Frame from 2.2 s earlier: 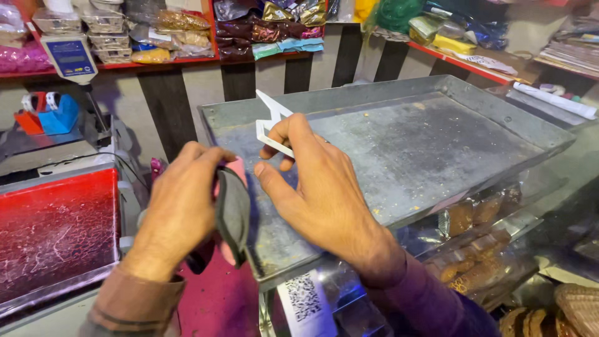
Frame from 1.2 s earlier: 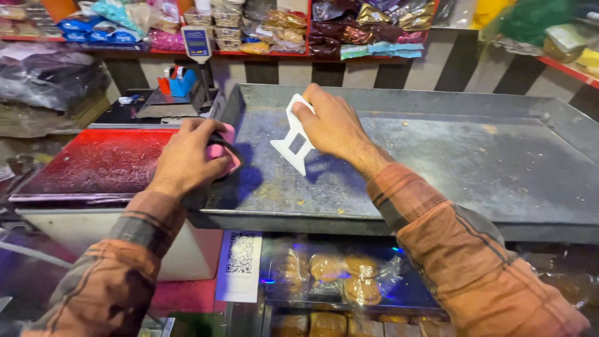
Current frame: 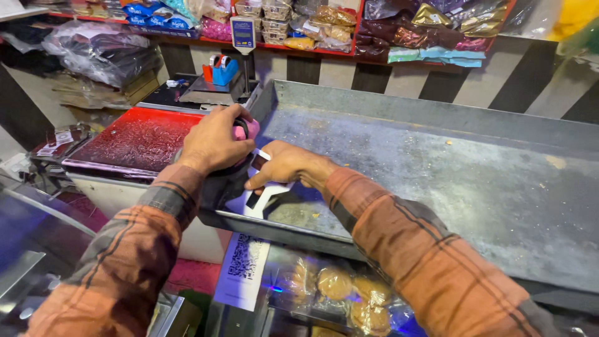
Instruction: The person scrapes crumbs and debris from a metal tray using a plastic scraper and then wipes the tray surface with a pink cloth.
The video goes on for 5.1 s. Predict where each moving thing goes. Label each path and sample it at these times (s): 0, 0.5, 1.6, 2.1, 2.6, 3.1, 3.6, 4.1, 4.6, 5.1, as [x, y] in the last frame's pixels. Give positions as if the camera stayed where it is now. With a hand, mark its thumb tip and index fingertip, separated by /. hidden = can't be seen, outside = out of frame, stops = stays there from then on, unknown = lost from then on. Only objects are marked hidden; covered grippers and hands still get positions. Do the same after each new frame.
white plastic scraper: [263, 190] [255, 174] [291, 161] [272, 143] [258, 143] [288, 153] [269, 142] [280, 129] [306, 143] [280, 109]
pink and gray cloth: [234, 142] [227, 141] [231, 137] [223, 124] [226, 124] [233, 126] [238, 127] stops
left hand: [250, 145]/[249, 123] [252, 142]/[237, 116] [242, 145]/[239, 119] [227, 124]/[220, 108] [232, 130]/[224, 110] [243, 133]/[238, 109] [246, 134]/[242, 109] [240, 137]/[252, 122] [246, 139]/[247, 136] [240, 142]/[249, 134]
right hand: [247, 187]/[258, 180] [257, 163]/[262, 159] [295, 151]/[299, 148] [292, 142]/[278, 141] [272, 143]/[253, 145] [309, 147]/[287, 152] [289, 142]/[271, 143] [297, 127]/[278, 129] [330, 140]/[300, 143] [293, 114]/[279, 113]

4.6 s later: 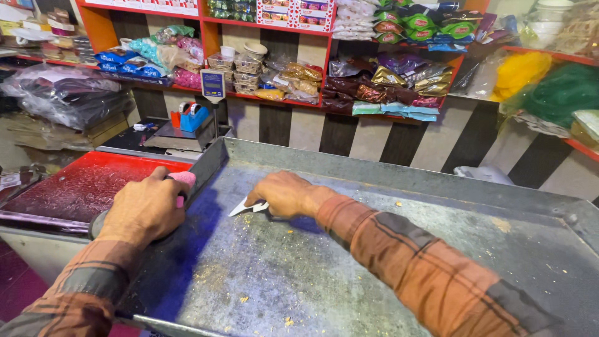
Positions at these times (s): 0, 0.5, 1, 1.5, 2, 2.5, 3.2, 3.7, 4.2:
white plastic scraper: [249, 206] [228, 167] [227, 149] [231, 190] [219, 190] [218, 234] [200, 253] [234, 298] [255, 276]
left hand: [180, 203]/[184, 198] [172, 208]/[187, 196] [173, 207]/[187, 195] [181, 205]/[191, 195] [178, 203]/[191, 191] [178, 203]/[193, 192] [177, 200]/[197, 193] [176, 201]/[197, 197] [182, 200]/[201, 196]
right hand: [275, 203]/[244, 206] [242, 172]/[228, 171] [238, 161]/[242, 156] [241, 192]/[237, 198] [231, 189]/[224, 197] [237, 225]/[212, 235] [213, 252]/[187, 259] [248, 290]/[224, 311] [242, 290]/[247, 278]

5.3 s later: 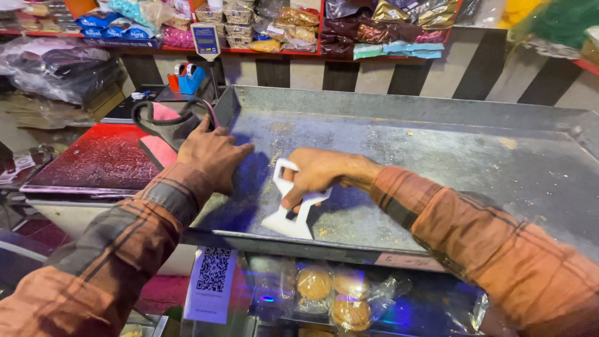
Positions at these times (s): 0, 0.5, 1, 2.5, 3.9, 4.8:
white plastic scraper: [294, 201] [277, 204] [322, 210] [314, 208] [282, 183] [297, 162]
left hand: [233, 179]/[252, 151] [246, 167]/[258, 158] [264, 195]/[255, 203] [254, 178]/[248, 202] [261, 144]/[273, 104] [226, 161]/[228, 133]
right hand: [285, 207]/[291, 198] [268, 198]/[271, 190] [311, 227]/[313, 216] [304, 218]/[304, 203] [283, 175]/[283, 179] [307, 151]/[305, 159]

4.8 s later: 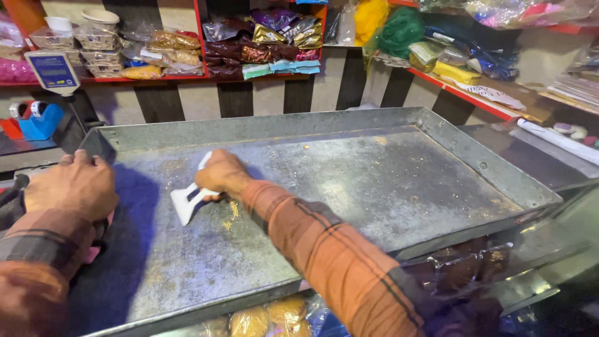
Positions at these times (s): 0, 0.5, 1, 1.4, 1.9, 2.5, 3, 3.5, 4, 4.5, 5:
white plastic scraper: [195, 194] [182, 146] [196, 180] [187, 157] [219, 167] [193, 148] [154, 151] [199, 176] [186, 176] [211, 185] [244, 180]
left hand: [100, 214]/[96, 179] [108, 177]/[112, 166] [113, 188]/[134, 170] [176, 218]/[143, 185] [179, 231]/[143, 186] [187, 226]/[147, 188] [186, 218]/[146, 183] [184, 226]/[141, 189] [173, 235]/[146, 201] [170, 219]/[148, 192] [164, 212]/[153, 196]
right hand: [203, 180]/[202, 188] [204, 151]/[192, 156] [222, 172]/[201, 180] [213, 151]/[201, 159] [242, 163]/[229, 171] [210, 150]/[207, 152] [173, 150]/[170, 155] [211, 174]/[196, 182] [200, 167]/[185, 177] [203, 190]/[201, 172] [236, 178]/[242, 177]

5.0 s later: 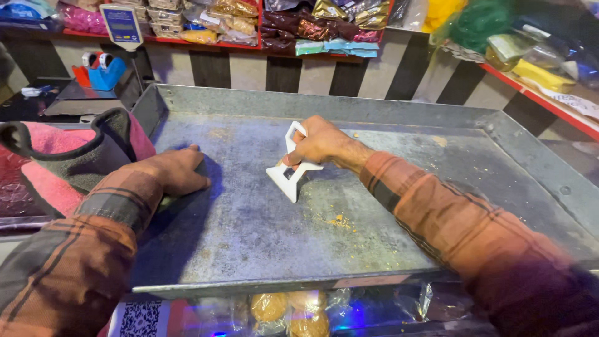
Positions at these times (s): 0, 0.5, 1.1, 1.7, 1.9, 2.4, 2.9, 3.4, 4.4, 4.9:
white plastic scraper: [294, 165] [314, 222] [352, 217] [323, 230] [330, 173] [399, 233] [422, 239] [400, 186] [525, 222] [528, 195]
left hand: [210, 182]/[202, 163] [226, 181]/[202, 167] [239, 179]/[222, 177] [222, 178]/[217, 167] [221, 179]/[215, 168] [225, 180]/[218, 169] [223, 182]/[212, 183] [217, 181]/[214, 167] [216, 170]/[204, 170] unknown
right hand: [286, 161]/[293, 161] [306, 227]/[308, 218] [346, 222]/[348, 212] [315, 234]/[315, 224] [323, 175]/[328, 172] [390, 242]/[391, 230] [417, 253]/[420, 242] [391, 190]/[401, 183] [511, 209]/[525, 217] [516, 187]/[526, 186]

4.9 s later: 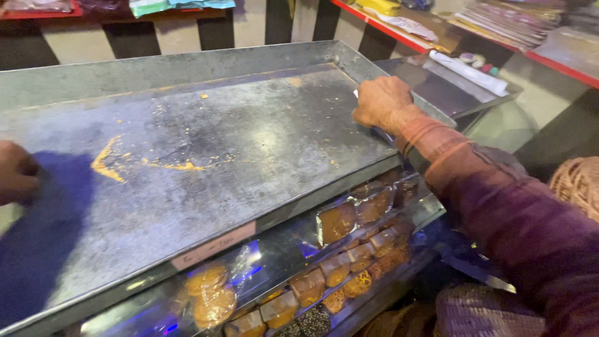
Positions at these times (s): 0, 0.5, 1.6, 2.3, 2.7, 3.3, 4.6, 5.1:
white plastic scraper: [371, 114] [330, 115] [323, 81] [286, 91] [351, 72] [320, 63] [306, 89] [321, 79]
right hand: [360, 110]/[369, 106] [339, 124]/[344, 123] [337, 96]/[334, 95] [300, 103]/[296, 105] [358, 86]/[356, 85] [337, 78]/[331, 77] [324, 91]/[316, 92] [334, 87]/[330, 85]

